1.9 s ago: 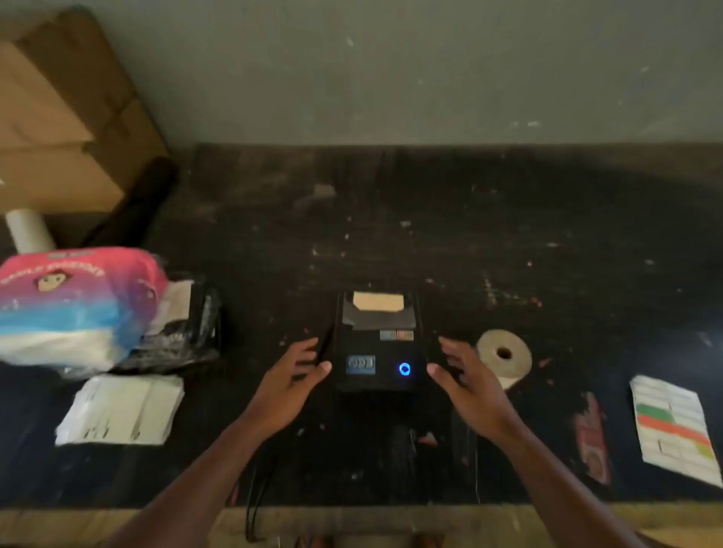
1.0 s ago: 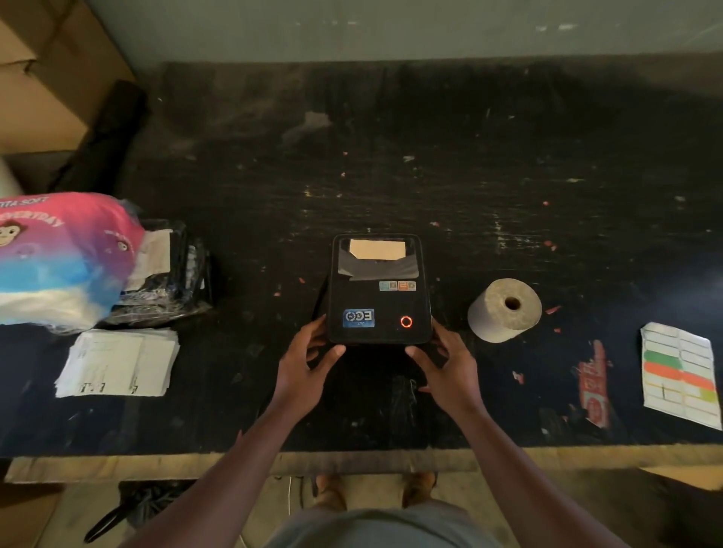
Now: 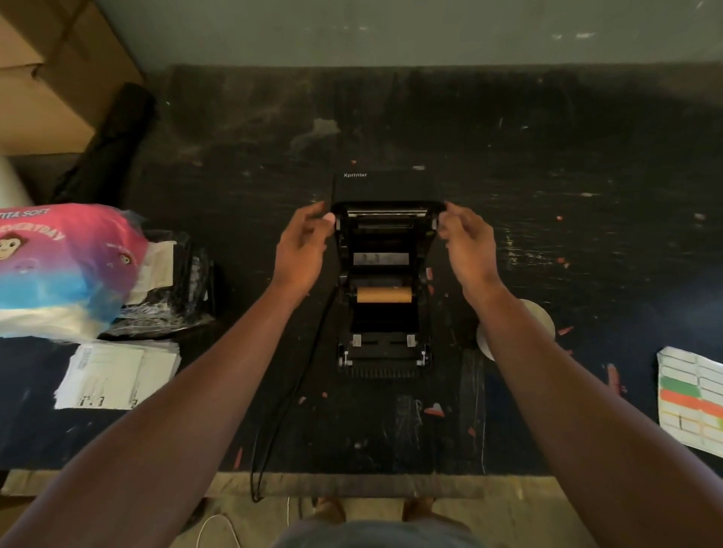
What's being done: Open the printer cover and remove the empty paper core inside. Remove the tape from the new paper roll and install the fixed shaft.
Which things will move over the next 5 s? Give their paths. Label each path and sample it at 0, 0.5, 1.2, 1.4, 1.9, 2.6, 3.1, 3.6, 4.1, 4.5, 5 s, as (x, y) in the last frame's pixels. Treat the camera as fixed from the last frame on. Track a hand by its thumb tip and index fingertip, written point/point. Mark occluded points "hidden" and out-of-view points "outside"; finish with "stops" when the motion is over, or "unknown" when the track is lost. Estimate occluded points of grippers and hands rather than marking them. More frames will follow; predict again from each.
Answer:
brown cardboard core: (384, 295) (384, 294) (424, 339) (449, 377) (509, 407) (612, 436) (590, 429) (577, 419) (561, 403) hidden hidden
white paper roll: (522, 325) (522, 325) (522, 325) (522, 325) (522, 325) (522, 325) (525, 331) (515, 327) (531, 329) (524, 345) (506, 346)
black roll shaft: (350, 295) (352, 293) (386, 333) (486, 385) (538, 418) (494, 397) (496, 391) stops
black shaft end plate: (416, 295) (415, 294) (457, 348) (512, 378) (551, 398) hidden hidden hidden hidden hidden hidden
yellow-green tape piece: hidden hidden hidden hidden hidden hidden hidden hidden (548, 325) (552, 356) (531, 352)
left hand: (330, 217)/(329, 208) (353, 304)/(351, 282) (391, 338)/(387, 328) (412, 373)/(408, 363) (466, 394)/(460, 381) (478, 378)/(468, 369) (535, 364)/(514, 334) (547, 349)/(519, 329) (527, 311)/(522, 318) (521, 338)/(508, 346) (510, 329)/(499, 343)
right hand: (444, 212)/(438, 205) (412, 306)/(413, 283) (456, 338)/(451, 343) (506, 380)/(502, 387) (544, 391)/(547, 386) (625, 445)/(615, 438) (592, 442)/(595, 433) (573, 433)/(579, 424) (553, 411)/(567, 398) (565, 367)/(564, 328) (534, 380)/(538, 339)

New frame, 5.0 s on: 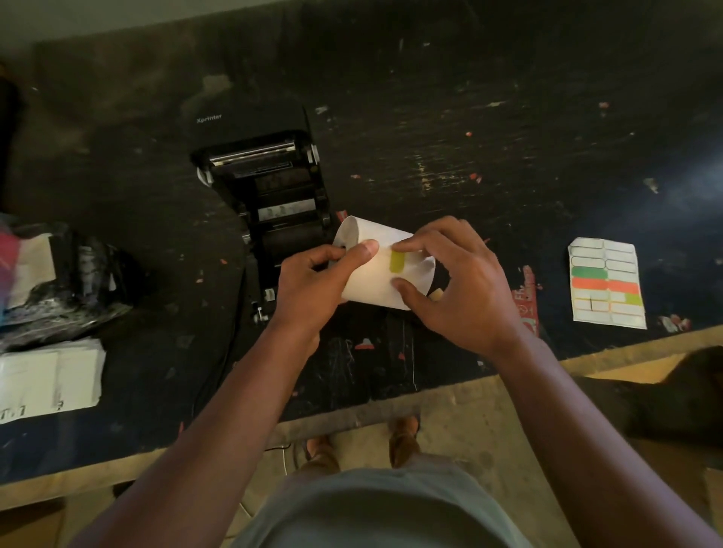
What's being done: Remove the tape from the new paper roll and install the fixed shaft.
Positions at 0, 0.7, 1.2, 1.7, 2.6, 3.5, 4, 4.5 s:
white paper roll: (384, 263) (384, 256) (391, 246) (389, 243) (390, 251) (401, 236) (399, 243) (366, 259)
yellow-green tape piece: (396, 261) (393, 241) (398, 243) (403, 243) (400, 232) (413, 216) (432, 214) (485, 294)
left hand: (371, 242)/(368, 260) (364, 228)/(357, 241) (365, 231)/(368, 249) (375, 226)/(368, 248) (373, 220)/(370, 235) (378, 220)/(385, 231) (379, 225)/(389, 236) (342, 243)/(346, 242)
right hand: (400, 287)/(404, 248) (406, 267)/(409, 232) (416, 252)/(419, 216) (406, 269)/(413, 230) (410, 241)/(415, 238) (427, 231)/(429, 228) (445, 224)/(440, 228) (495, 296)/(494, 297)

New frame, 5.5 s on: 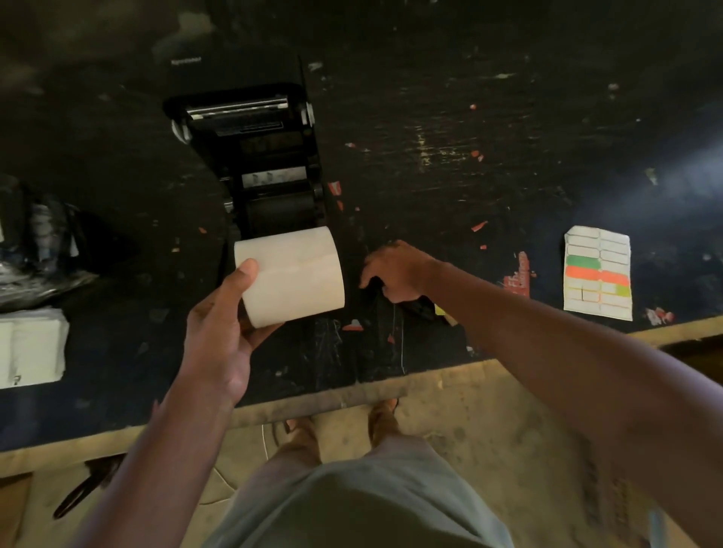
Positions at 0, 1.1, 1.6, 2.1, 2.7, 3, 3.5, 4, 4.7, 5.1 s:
white paper roll: (290, 276) (337, 246) (363, 243) (403, 249) (508, 240) (551, 245) (561, 255) (582, 285) (587, 303) (557, 283)
black roll shaft: (403, 303) (446, 232) (474, 241) (481, 255) (500, 221) (563, 223) (589, 224) (606, 249) (604, 263) (578, 246)
black shaft end plate: hidden hidden hidden hidden hidden hidden hidden hidden (468, 264) (500, 229)
left hand: (254, 269)/(252, 263) (297, 225)/(304, 225) (327, 229)/(333, 223) (377, 229)/(370, 236) (501, 221)/(464, 214) (553, 229)/(511, 216) (529, 211)/(519, 219) (463, 301)/(472, 280) (467, 279)/(470, 255) (494, 239)/(500, 225)
right hand: (387, 288)/(362, 283) (479, 230)/(488, 213) (470, 246)/(483, 228) (460, 260)/(453, 248) (536, 243)/(527, 245) (587, 249)/(571, 245) (598, 265)/(587, 255) (622, 300)/(615, 286) (625, 317)/(617, 309) (596, 289)/(585, 287)

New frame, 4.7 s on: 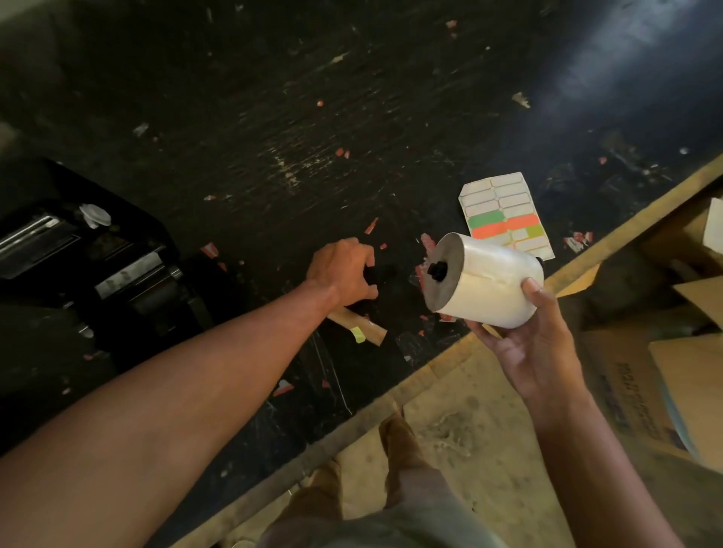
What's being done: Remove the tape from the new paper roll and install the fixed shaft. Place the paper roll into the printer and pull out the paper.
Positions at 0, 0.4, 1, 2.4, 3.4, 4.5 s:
white paper roll: (483, 280) (440, 277) (280, 316) (84, 386) (109, 375) (132, 322)
black roll shaft: (437, 271) (395, 271) (221, 335) (140, 352) (150, 345) (164, 297)
black shaft end plate: (373, 272) (363, 243) (228, 328) (20, 420) (61, 401) (95, 342)
left hand: (377, 288)/(372, 262) (360, 257)/(363, 238) (224, 350)/(212, 316) (41, 439)/(40, 409) (89, 418)/(59, 406) (108, 352)/(94, 345)
right hand: (519, 284)/(515, 272) (473, 274)/(471, 266) (295, 304)/(314, 288) (124, 389)/(136, 333) (137, 380)/(159, 333) (153, 320)/(167, 285)

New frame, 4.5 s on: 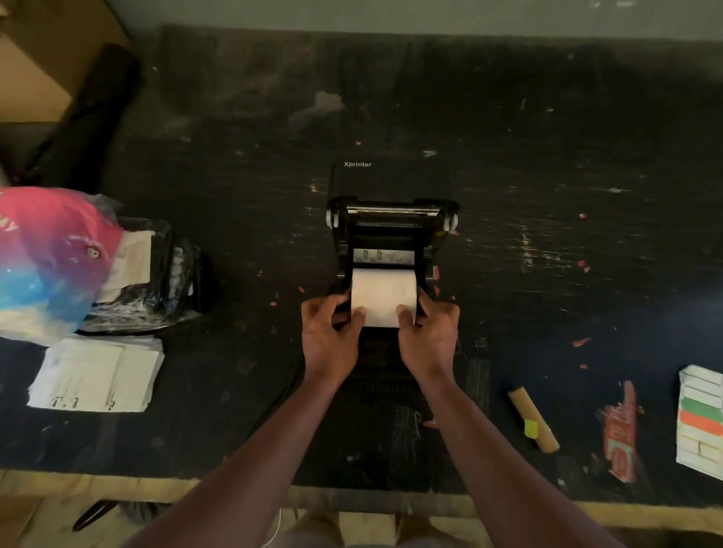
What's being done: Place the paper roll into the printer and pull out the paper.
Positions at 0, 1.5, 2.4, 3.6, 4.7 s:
left hand: (359, 308)/(346, 295) (354, 322)/(351, 324) (359, 331)/(353, 329) (357, 339)/(348, 330) (358, 366)/(355, 356)
right hand: (402, 307)/(419, 286) (405, 324)/(411, 321) (409, 335)/(411, 331) (410, 342)/(418, 336) (382, 401)/(378, 369)

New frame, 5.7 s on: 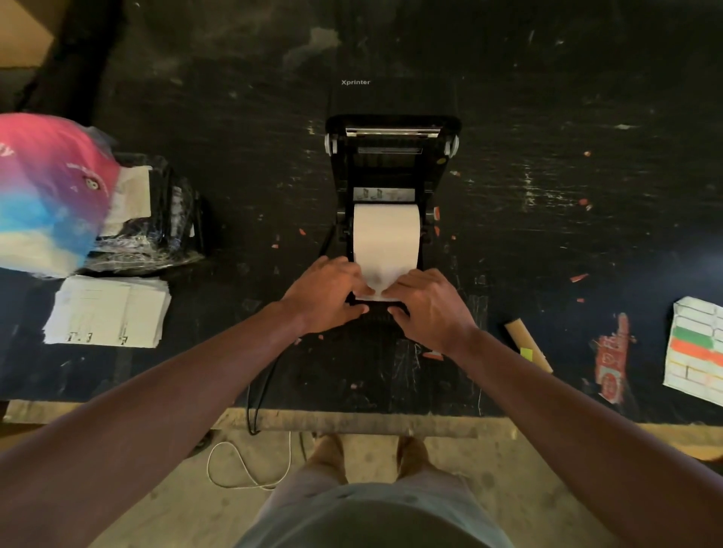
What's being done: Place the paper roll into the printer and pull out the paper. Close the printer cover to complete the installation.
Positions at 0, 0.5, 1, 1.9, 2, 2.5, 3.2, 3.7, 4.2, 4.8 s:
black printer cover: (392, 130) (392, 130) (392, 130) (392, 130) (392, 130) (392, 130) (392, 130) (392, 130) (391, 130) (387, 239)
left hand: (368, 303)/(373, 286) (365, 298)/(367, 299) (367, 293)/(369, 293) (365, 310)/(367, 305) (366, 317)/(368, 312) (363, 339)/(367, 331) (352, 349)/(357, 334) (362, 349)/(357, 326) (346, 80)/(334, 74) (338, 287)/(318, 251)
right hand: (395, 308)/(387, 296) (398, 303)/(390, 300) (403, 301)/(400, 295) (405, 312)/(401, 299) (405, 319)/(400, 305) (403, 344)/(400, 334) (412, 346)/(409, 328) (404, 351)/(407, 323) (447, 83)/(452, 85) (435, 294)/(454, 259)

